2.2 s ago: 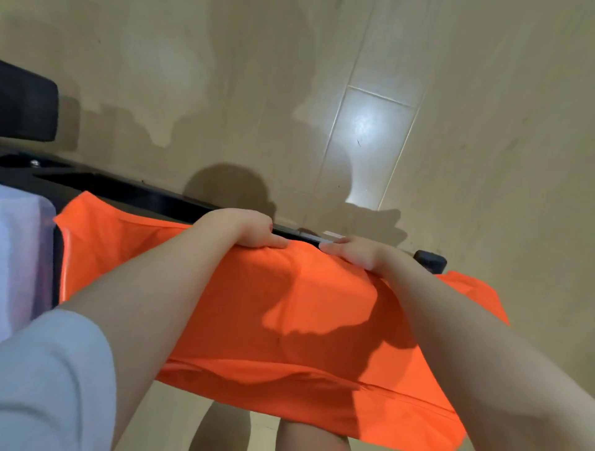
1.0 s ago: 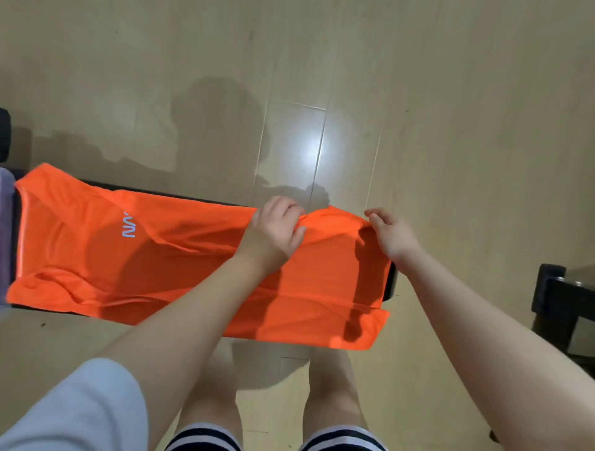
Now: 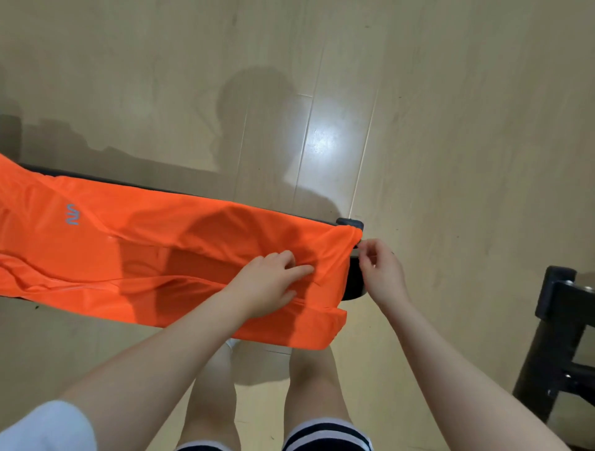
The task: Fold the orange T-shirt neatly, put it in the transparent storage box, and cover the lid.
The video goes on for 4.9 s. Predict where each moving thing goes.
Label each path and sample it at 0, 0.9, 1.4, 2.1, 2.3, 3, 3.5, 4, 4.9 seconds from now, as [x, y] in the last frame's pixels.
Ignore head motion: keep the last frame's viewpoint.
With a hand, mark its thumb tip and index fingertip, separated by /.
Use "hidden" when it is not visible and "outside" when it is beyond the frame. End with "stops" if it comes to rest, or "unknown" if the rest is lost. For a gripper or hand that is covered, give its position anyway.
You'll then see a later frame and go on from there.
orange T-shirt: [172, 256] [181, 258] [167, 264] [129, 250] [103, 248] [99, 281] [96, 279] outside [151, 275]
left hand: [296, 287]/[313, 263] [273, 255]/[259, 231] [165, 244]/[171, 229] outside/[7, 156] outside outside outside outside [147, 301]/[141, 297]
right hand: [363, 256]/[356, 251] [322, 265]/[349, 255] [250, 266]/[246, 259] [95, 233]/[92, 214] [77, 210]/[90, 204] [39, 209]/[64, 200] outside outside [141, 217]/[143, 223]

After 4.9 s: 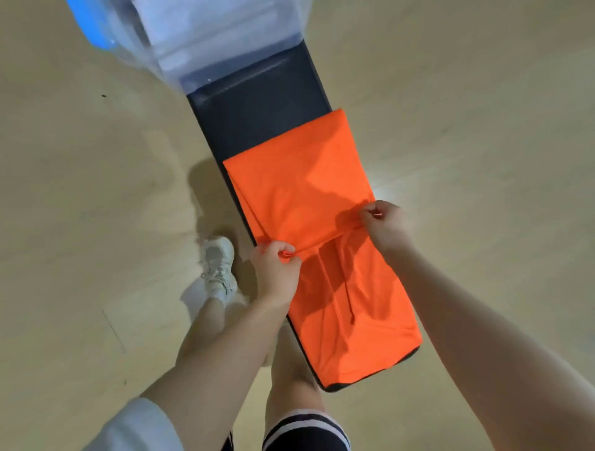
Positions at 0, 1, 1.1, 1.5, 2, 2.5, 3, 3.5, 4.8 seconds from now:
orange T-shirt: [321, 246] [322, 264] [323, 261] [339, 287] [377, 337] [338, 238] [322, 208] [311, 212] [328, 261]
left hand: [297, 256]/[298, 249] [297, 336]/[284, 326] [303, 345]/[291, 337] [329, 363]/[333, 377] [339, 381]/[329, 371] [286, 244]/[290, 242] [263, 196]/[263, 200] [273, 228]/[257, 232] [262, 246]/[264, 253]
right hand: [360, 213]/[354, 216] [413, 333]/[410, 323] [414, 338]/[413, 329] [407, 332]/[407, 332] [452, 353]/[449, 344] [379, 220]/[375, 213] [353, 166]/[356, 162] [375, 222]/[389, 219] [375, 227]/[378, 231]

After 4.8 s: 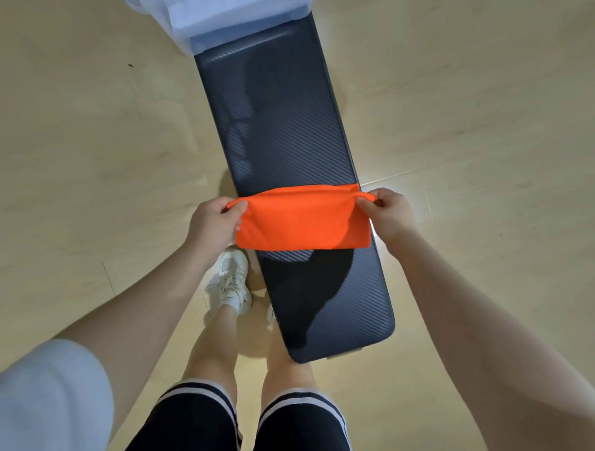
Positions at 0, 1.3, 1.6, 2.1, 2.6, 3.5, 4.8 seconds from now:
orange T-shirt: [302, 219] [284, 215] [232, 160] outside outside outside outside
left hand: [244, 200]/[246, 208] [239, 206]/[231, 202] [182, 151]/[160, 136] outside outside outside outside
right hand: [358, 199]/[360, 203] [331, 218]/[331, 228] [290, 162]/[292, 160] outside outside outside outside

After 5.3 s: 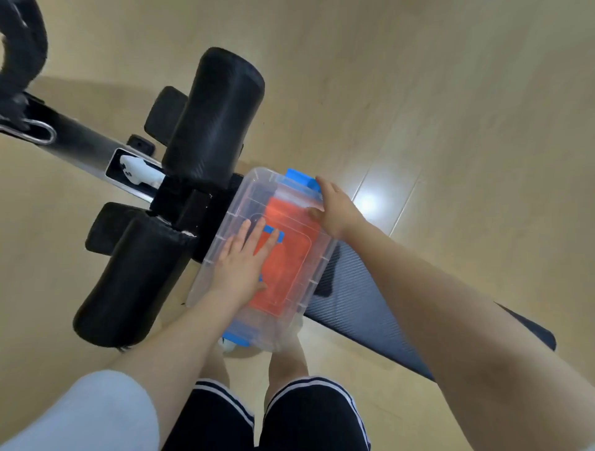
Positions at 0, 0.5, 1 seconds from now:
left hand: [266, 278]/[274, 223] [250, 277]/[234, 237] [228, 317]/[233, 323]
right hand: [308, 208]/[319, 175] [318, 208]/[311, 185] [278, 363]/[270, 328]

